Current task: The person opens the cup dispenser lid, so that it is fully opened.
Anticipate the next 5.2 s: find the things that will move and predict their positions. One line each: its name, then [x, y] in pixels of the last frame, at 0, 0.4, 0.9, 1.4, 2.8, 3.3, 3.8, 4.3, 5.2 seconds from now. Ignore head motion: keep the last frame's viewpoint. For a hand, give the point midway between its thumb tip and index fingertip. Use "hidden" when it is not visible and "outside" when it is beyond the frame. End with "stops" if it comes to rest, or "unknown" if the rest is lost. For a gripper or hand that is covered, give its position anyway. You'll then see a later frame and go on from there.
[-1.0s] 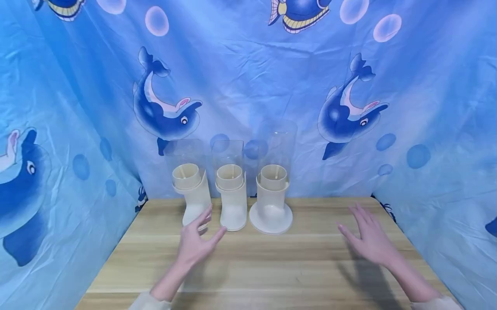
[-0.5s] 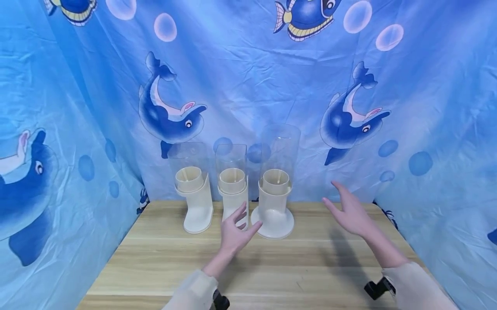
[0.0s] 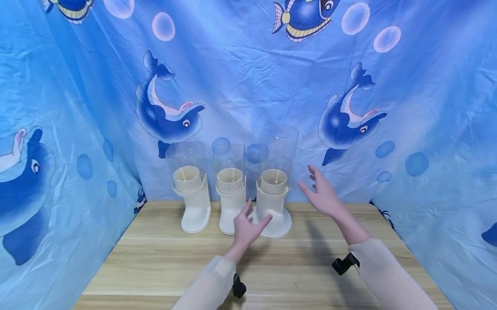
cream cup dispenser stand with round base: [272, 205] [272, 205] [272, 205] [271, 206] [274, 227] [274, 239] [273, 253] [271, 261] [267, 265]
clear cylindrical dispenser lid: [277, 157] [277, 157] [277, 157] [277, 159] [281, 170] [286, 177] [284, 188] [284, 197] [279, 205]
left hand: [256, 208] [257, 199] [262, 190] [266, 188] [271, 202] [268, 211] [264, 227] [264, 237] [259, 245]
right hand: [301, 174] [290, 165] [281, 160] [277, 157] [280, 168] [284, 177] [284, 190] [283, 202] [279, 212]

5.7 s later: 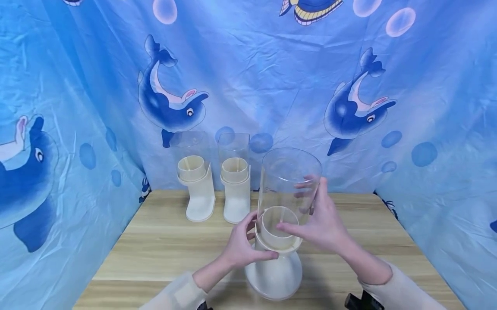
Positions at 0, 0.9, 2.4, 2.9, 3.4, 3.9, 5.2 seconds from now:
right hand: [287, 202] [292, 210] [296, 211] [296, 211] [294, 210] [295, 213] [292, 209]

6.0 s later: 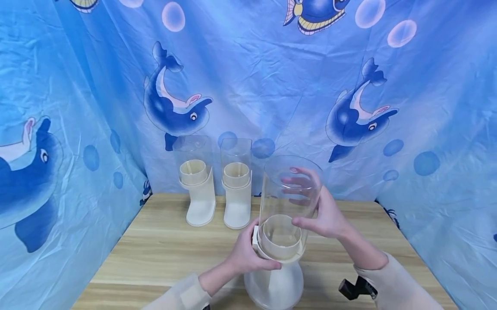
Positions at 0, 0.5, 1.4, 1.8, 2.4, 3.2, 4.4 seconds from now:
clear cylindrical dispenser lid: [288, 205] [287, 205] [290, 201] [318, 182] [336, 177] [323, 202] [323, 205]
right hand: [287, 196] [287, 197] [290, 189] [323, 163] [340, 162] [325, 191] [321, 190]

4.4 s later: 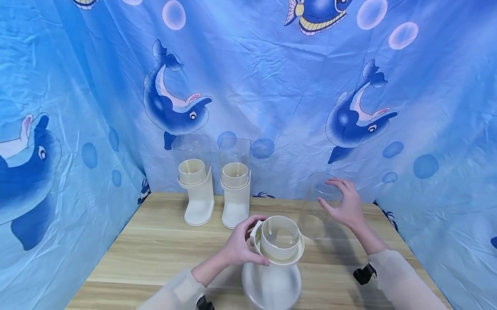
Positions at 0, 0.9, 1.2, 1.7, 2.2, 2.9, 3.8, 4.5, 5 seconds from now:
cream cup dispenser stand with round base: [276, 263] [275, 260] [275, 260] [279, 262] [279, 263] [278, 260] [276, 259] [280, 237] [280, 211]
left hand: [265, 242] [264, 239] [264, 238] [267, 233] [271, 237] [275, 237] [281, 231] [284, 207] [285, 181]

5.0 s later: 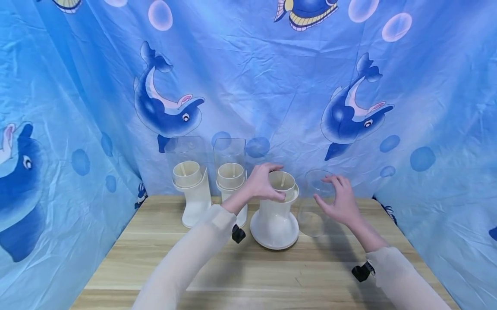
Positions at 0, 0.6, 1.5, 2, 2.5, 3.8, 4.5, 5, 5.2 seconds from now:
cream cup dispenser stand with round base: [276, 212] [271, 204] [259, 208] stops
narrow cream cup dispenser with clear squarish lid: [231, 183] [231, 183] [231, 183] [231, 183] [231, 183] [228, 189] [231, 202] [255, 220] [266, 230]
left hand: [281, 181] [276, 175] [247, 146] [219, 159] [221, 173] [219, 174] [222, 183] [243, 204] [254, 212]
right hand: [316, 189] [316, 191] [316, 190] [309, 179] [270, 153] [227, 157] [238, 165] [262, 188] [275, 197]

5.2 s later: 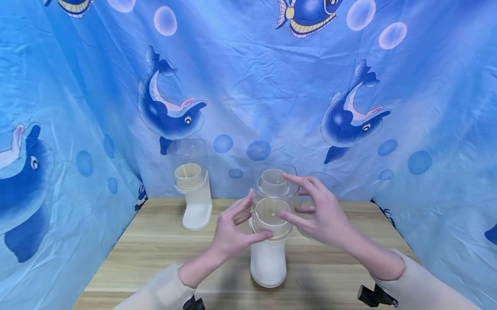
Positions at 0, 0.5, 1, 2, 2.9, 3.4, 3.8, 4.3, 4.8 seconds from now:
narrow cream cup dispenser with clear squarish lid: [272, 227] [279, 238] [279, 242] [278, 243] [279, 243] stops
left hand: [257, 213] [266, 223] [265, 229] [261, 228] [265, 226] [264, 229] stops
right hand: [278, 197] [289, 209] [288, 215] [288, 216] [299, 203] [300, 201] stops

